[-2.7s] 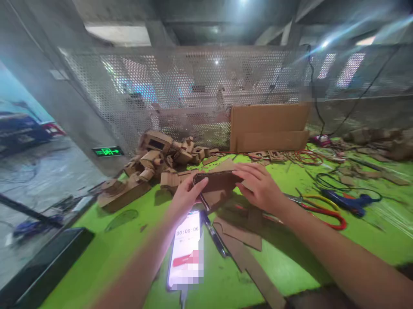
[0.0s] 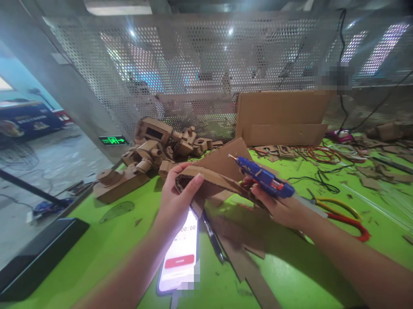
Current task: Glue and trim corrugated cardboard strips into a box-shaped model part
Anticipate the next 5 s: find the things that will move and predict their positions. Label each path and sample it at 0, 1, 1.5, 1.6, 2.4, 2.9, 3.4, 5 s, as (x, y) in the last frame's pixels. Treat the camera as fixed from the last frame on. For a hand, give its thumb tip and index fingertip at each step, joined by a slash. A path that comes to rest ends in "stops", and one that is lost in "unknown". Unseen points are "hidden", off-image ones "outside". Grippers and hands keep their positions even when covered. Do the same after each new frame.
curved cardboard model part with flap: (223, 180) (232, 204) (237, 212) (237, 212) (236, 215) (236, 216) (236, 218) (239, 239)
blue hot glue gun: (265, 179) (257, 187) (250, 194) (249, 194) (241, 202) (243, 200) (238, 200) (257, 191)
left hand: (202, 176)/(191, 166) (215, 183)/(213, 180) (213, 184)/(211, 185) (213, 184)/(211, 185) (214, 185)/(213, 187) (214, 184)/(215, 186) (211, 187)/(211, 196) (191, 178)/(193, 190)
right hand: (251, 190)/(244, 184) (249, 196)/(244, 192) (242, 206)/(241, 204) (242, 207)/(240, 205) (238, 214)/(238, 211) (238, 211)/(239, 210) (234, 211)/(236, 213) (246, 203)/(235, 198)

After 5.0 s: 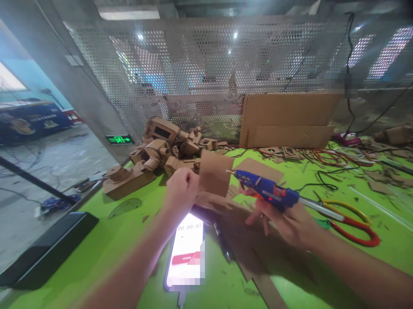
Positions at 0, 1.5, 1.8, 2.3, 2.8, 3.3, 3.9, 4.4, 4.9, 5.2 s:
blue hot glue gun: (266, 188) hidden (264, 200) (266, 204) (268, 209) (275, 219) (265, 217) (260, 211) (258, 213) (267, 197)
left hand: (198, 176)/(200, 187) (199, 170)/(202, 174) (223, 189)/(223, 183) (221, 191)/(225, 189) (223, 195)/(228, 197) (236, 229)/(251, 217) (230, 208)/(230, 213) (220, 192)/(219, 201) (224, 189)/(225, 197) (222, 183)/(222, 180)

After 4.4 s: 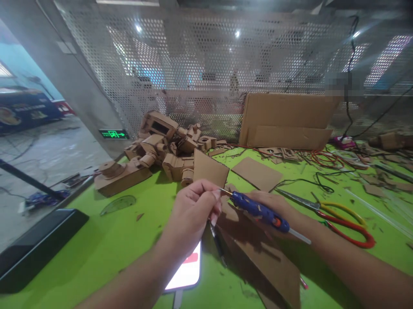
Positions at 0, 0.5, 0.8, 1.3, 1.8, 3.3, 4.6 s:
blue hot glue gun: (259, 212) (258, 215) (268, 199) (262, 205) (257, 211) (269, 177) (257, 174)
left hand: (221, 192)/(219, 201) (226, 189)/(226, 197) (224, 182)/(223, 180) (228, 188)/(226, 187) (226, 189)/(220, 190) (223, 218)/(211, 220) (262, 202)/(261, 198)
right hand: (250, 224)/(238, 205) (249, 226)/(239, 208) (254, 211)/(262, 217) (252, 218)/(254, 218) (248, 225)/(240, 213) (262, 187)/(260, 199) (265, 177)/(245, 177)

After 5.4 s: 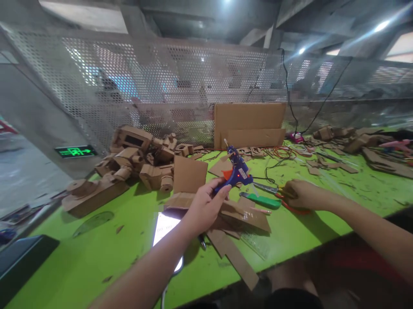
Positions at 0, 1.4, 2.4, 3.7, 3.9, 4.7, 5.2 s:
blue hot glue gun: (238, 169) (250, 183) (248, 181) (248, 180) (248, 180) (250, 181) (251, 182)
scissors with red and yellow handles: (279, 192) (281, 167) (287, 166) (280, 168) (280, 168) stops
left hand: (231, 185)/(231, 185) (239, 198)/(242, 195) (236, 197)/(239, 192) (236, 197)/(240, 191) (236, 197)/(240, 191) (238, 198)/(241, 195) (240, 199)/(242, 194)
right hand: (288, 199)/(289, 195) (283, 182)/(294, 168) (287, 183)/(296, 170) (284, 181)/(294, 176) (282, 182)/(293, 174) (275, 180)/(290, 178) (276, 177)/(290, 176)

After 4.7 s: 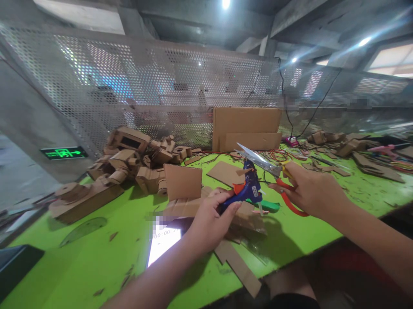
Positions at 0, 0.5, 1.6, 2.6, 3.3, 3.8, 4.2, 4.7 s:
blue hot glue gun: (250, 184) (252, 185) (249, 183) (251, 184) (262, 192) (238, 174) (229, 168) (237, 177)
scissors with red and yellow handles: (276, 171) (276, 170) (277, 171) (278, 172) (291, 153) (288, 193) (282, 192) (282, 192)
left hand: (239, 201)/(242, 198) (241, 202)/(243, 197) (238, 201)/(242, 197) (238, 200)/(240, 196) (242, 207)/(250, 203) (234, 194)/(234, 191) (233, 190)/(232, 188) (198, 180)/(197, 180)
right hand: (275, 183)/(289, 181) (276, 180)/(289, 179) (276, 182)/(292, 180) (278, 185)/(288, 179) (284, 163)/(300, 164) (289, 194)/(298, 197) (241, 199)/(232, 181) (230, 186)/(224, 189)

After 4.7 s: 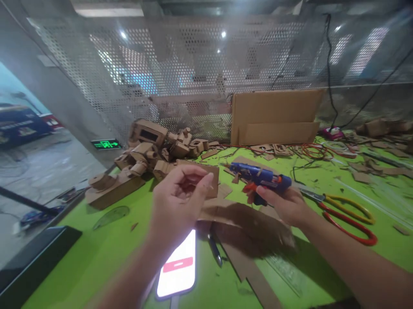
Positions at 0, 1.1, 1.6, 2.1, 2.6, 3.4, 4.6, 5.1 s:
blue hot glue gun: (261, 178) (256, 196) (252, 200) (252, 198) (253, 200) (252, 198) (264, 161) (252, 171)
left hand: (214, 181)/(213, 181) (200, 187)/(203, 183) (199, 187)/(202, 182) (204, 191)/(207, 186) (199, 186)/(201, 183) (202, 189)/(206, 186) (197, 199)/(190, 202) (215, 198)/(214, 198)
right hand: (253, 190)/(245, 191) (249, 207)/(244, 196) (246, 211)/(242, 205) (246, 210)/(242, 208) (246, 211)/(248, 216) (246, 212)/(244, 214) (259, 171)/(255, 179) (248, 179)/(247, 178)

